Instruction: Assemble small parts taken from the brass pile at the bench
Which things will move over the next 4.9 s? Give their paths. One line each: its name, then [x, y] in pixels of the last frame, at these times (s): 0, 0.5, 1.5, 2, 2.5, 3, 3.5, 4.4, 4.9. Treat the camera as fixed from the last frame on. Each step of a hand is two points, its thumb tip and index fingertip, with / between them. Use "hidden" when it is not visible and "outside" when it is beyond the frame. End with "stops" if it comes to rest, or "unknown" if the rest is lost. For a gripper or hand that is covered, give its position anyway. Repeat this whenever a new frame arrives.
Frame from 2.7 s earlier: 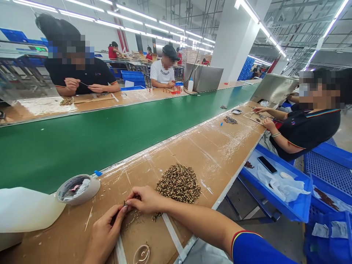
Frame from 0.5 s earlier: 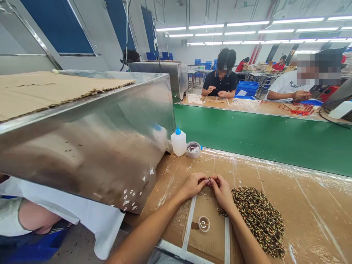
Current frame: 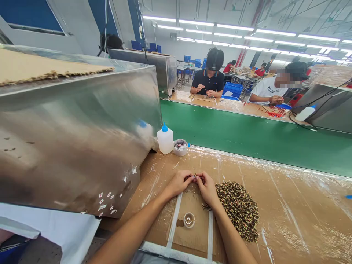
small dark and brass assembly: [195, 176] [195, 175] [195, 174] [195, 171] [194, 173] [195, 175] [195, 178] [207, 171] [264, 183]
left hand: [193, 177]/[193, 181] [193, 176]/[193, 181] [195, 174]/[194, 179] [195, 174]/[194, 176] [193, 173]/[193, 176] [194, 177]/[194, 180] [193, 179]/[193, 184] [195, 177]/[192, 178] [180, 194]/[178, 195]
right hand: [194, 174]/[194, 178] [195, 175]/[194, 176] [194, 174]/[194, 174] [193, 173]/[193, 172] [194, 173]/[193, 172] [196, 175]/[195, 176] [195, 178]/[194, 180] [210, 170]/[207, 171] [269, 180]/[266, 183]

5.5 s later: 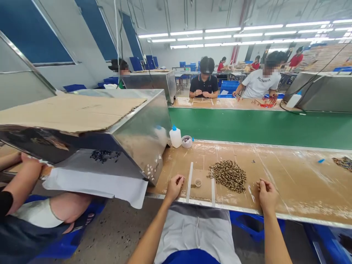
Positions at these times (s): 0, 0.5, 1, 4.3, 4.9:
left hand: [184, 177]/[185, 181] [184, 178]/[186, 182] [185, 171]/[188, 175] [135, 169]/[134, 170] [193, 187]/[192, 189]
right hand: [260, 180]/[259, 181] [257, 176]/[258, 180] [255, 176]/[255, 179] [261, 177]/[262, 181] [225, 183]/[225, 184]

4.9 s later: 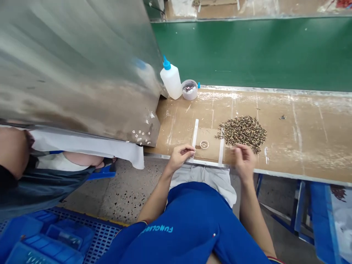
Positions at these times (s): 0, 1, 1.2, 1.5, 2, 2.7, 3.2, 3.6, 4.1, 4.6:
small dark part: [194, 150] [199, 149] [198, 149] [199, 148] [197, 149] [200, 150] [202, 151] [202, 151] [202, 150] [200, 153]
left hand: [197, 152]/[195, 152] [199, 150]/[199, 151] [199, 150]/[199, 151] [199, 149]/[199, 150] [198, 149]/[197, 148] [201, 151]/[201, 151] [201, 152]/[204, 152] [201, 153]/[204, 152] [202, 153]/[204, 152] [201, 153]/[201, 155]
right hand: [237, 149]/[236, 147] [211, 143]/[210, 143] [208, 143]/[207, 144] [207, 143]/[206, 143] [203, 141]/[201, 144] [211, 141]/[208, 144] [214, 148]/[212, 150] [210, 150]/[209, 150] [208, 150]/[206, 151] [211, 144]/[208, 145]

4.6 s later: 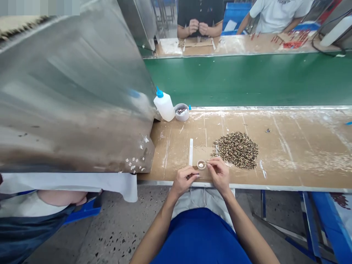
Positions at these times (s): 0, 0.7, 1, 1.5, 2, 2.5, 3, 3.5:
small brass part: hidden hidden [212, 157] [206, 180] [204, 180] stops
left hand: [200, 174]/[199, 176] [199, 176]/[197, 180] [199, 176]/[197, 180] [203, 179]/[200, 182] [204, 178]/[201, 182] [204, 180]/[200, 183] [202, 179]/[200, 184] [203, 179]/[202, 182]
right hand: [208, 164]/[206, 165] [212, 157]/[209, 160] [213, 161]/[211, 164] [207, 177]/[205, 175] [205, 177]/[202, 177] [204, 179]/[203, 182] [203, 180]/[203, 184] [204, 178]/[205, 180]

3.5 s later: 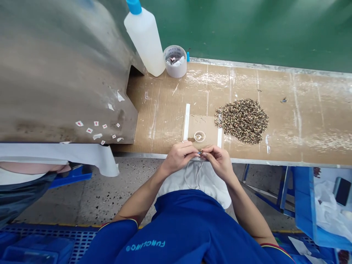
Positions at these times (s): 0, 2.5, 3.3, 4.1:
small dark part: [199, 153] [280, 106] stops
thin wooden glue stick: [201, 136] [201, 136] [201, 136] [209, 145]
small brass part: [201, 152] [282, 106] stops
small dark part: hidden [122, 181] [194, 152] [196, 151]
left hand: [200, 154]/[197, 156] [122, 178]/[120, 175] [194, 150]/[195, 152] [199, 150]/[196, 155]
right hand: [201, 152]/[200, 154] [299, 135]/[298, 141] [202, 136]/[199, 138] [219, 142]/[217, 144]

